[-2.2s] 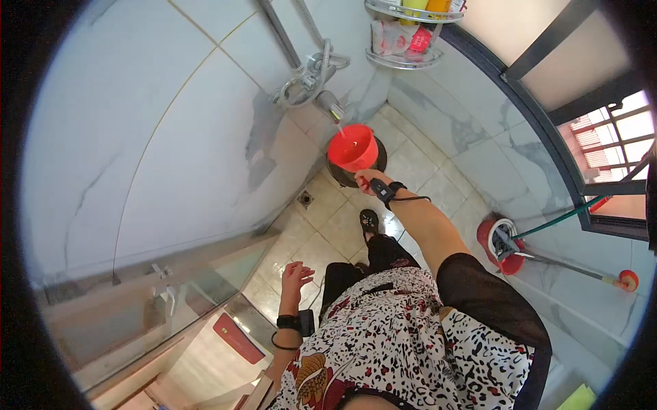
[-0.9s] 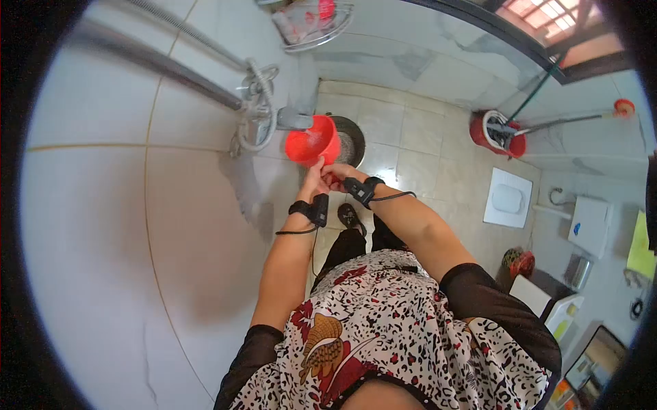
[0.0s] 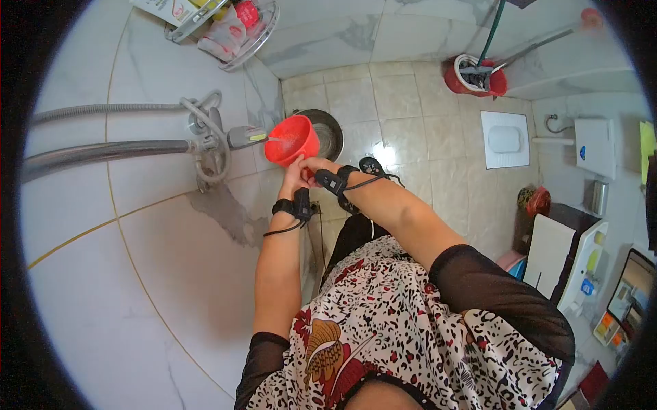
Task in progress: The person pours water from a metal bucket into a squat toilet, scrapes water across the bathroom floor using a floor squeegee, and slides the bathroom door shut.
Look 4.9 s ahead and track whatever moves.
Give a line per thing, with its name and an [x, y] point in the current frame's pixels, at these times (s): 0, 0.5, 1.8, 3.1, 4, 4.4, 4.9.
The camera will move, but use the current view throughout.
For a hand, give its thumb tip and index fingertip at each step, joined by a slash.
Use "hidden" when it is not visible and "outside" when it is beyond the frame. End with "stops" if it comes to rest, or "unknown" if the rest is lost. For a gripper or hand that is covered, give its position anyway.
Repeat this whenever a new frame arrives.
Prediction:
red plastic water ladle: [292, 141] [292, 142] [311, 145] [534, 188] [534, 187] [524, 190] [522, 174]
left hand: [301, 153]/[306, 161] [302, 155]/[307, 161] [316, 161]/[325, 166] [527, 206]/[525, 213] [532, 201]/[531, 204] [522, 200]/[522, 204] [519, 181]/[520, 184]
right hand: [299, 168]/[305, 173] [297, 168]/[304, 178] [312, 174]/[315, 180] [525, 212]/[525, 213] [532, 205]/[532, 206] [524, 202]/[525, 203] [521, 182]/[521, 182]

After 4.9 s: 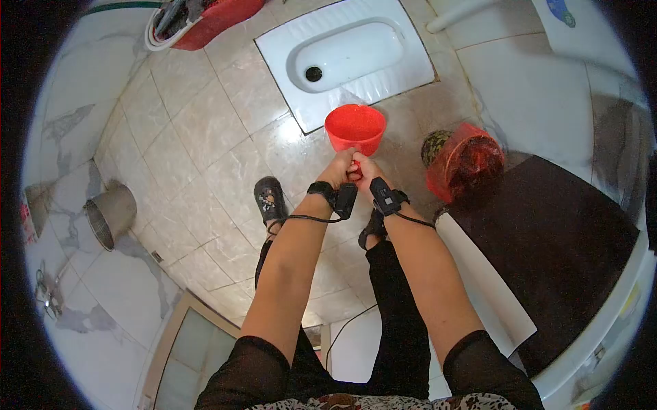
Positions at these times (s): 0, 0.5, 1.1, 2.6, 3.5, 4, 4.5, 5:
red plastic water ladle: [355, 130] [373, 137] [402, 126] [389, 121] [324, 14] outside [326, 13] [331, 29]
left hand: [356, 148]/[357, 157] [372, 178]/[375, 180] [392, 138]/[395, 147] [384, 129]/[382, 139] [337, 66]/[339, 53] [334, 45]/[335, 30] [353, 73]/[357, 61] [310, 96]/[319, 82]
right hand: [351, 154]/[351, 155] [368, 183]/[364, 181] [388, 140]/[389, 144] [378, 135]/[379, 137] [340, 50]/[337, 64] [329, 31]/[340, 31] [353, 52]/[359, 49] [356, 71]/[366, 67]

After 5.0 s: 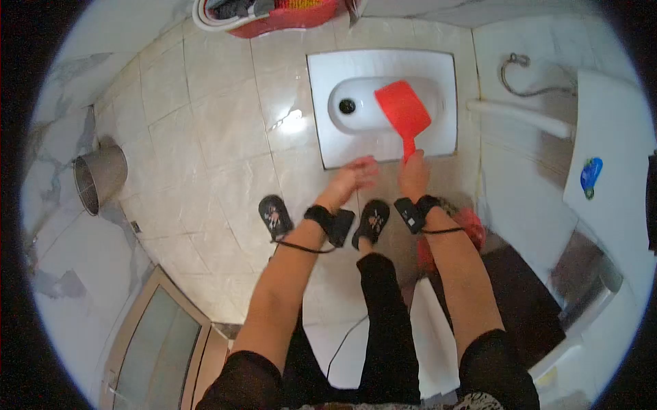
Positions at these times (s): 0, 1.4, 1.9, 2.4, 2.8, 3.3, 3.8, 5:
red plastic water ladle: [402, 110] hidden hidden hidden outside hidden outside hidden
left hand: [366, 176]/[373, 159] outside outside [90, 368]/[99, 372] [54, 312]/[61, 316] unknown
right hand: [406, 157]/[415, 156] outside outside [88, 359]/[103, 368] [165, 20]/[186, 38] unknown

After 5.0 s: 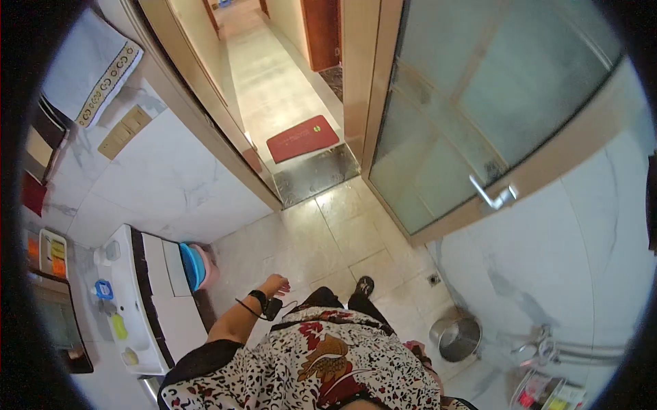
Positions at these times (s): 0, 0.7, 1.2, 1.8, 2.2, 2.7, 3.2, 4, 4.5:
left hand: [287, 281]/[288, 284] [282, 192]/[284, 197] [290, 93]/[291, 97] [247, 80]/[249, 81] [236, 64]/[237, 66] [234, 40]/[234, 41] [227, 36]/[228, 36] [225, 19]/[225, 19] [220, 17]/[220, 17]
right hand: [411, 340]/[409, 344] [365, 174]/[364, 178] [353, 145]/[353, 148] [295, 54]/[294, 55] [306, 57]/[306, 59] [292, 48]/[294, 50] [265, 19]/[265, 20] [255, 11]/[259, 12] [246, 6]/[246, 6]

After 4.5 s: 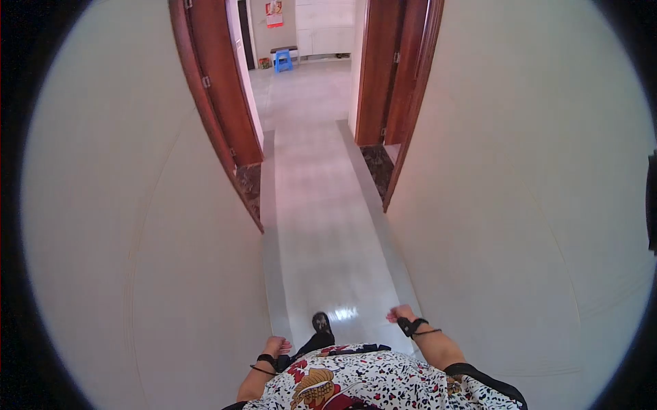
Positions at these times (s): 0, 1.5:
left hand: [284, 338]/[287, 341] [330, 114]/[330, 117]
right hand: [391, 312]/[390, 313] [367, 160]/[369, 163]

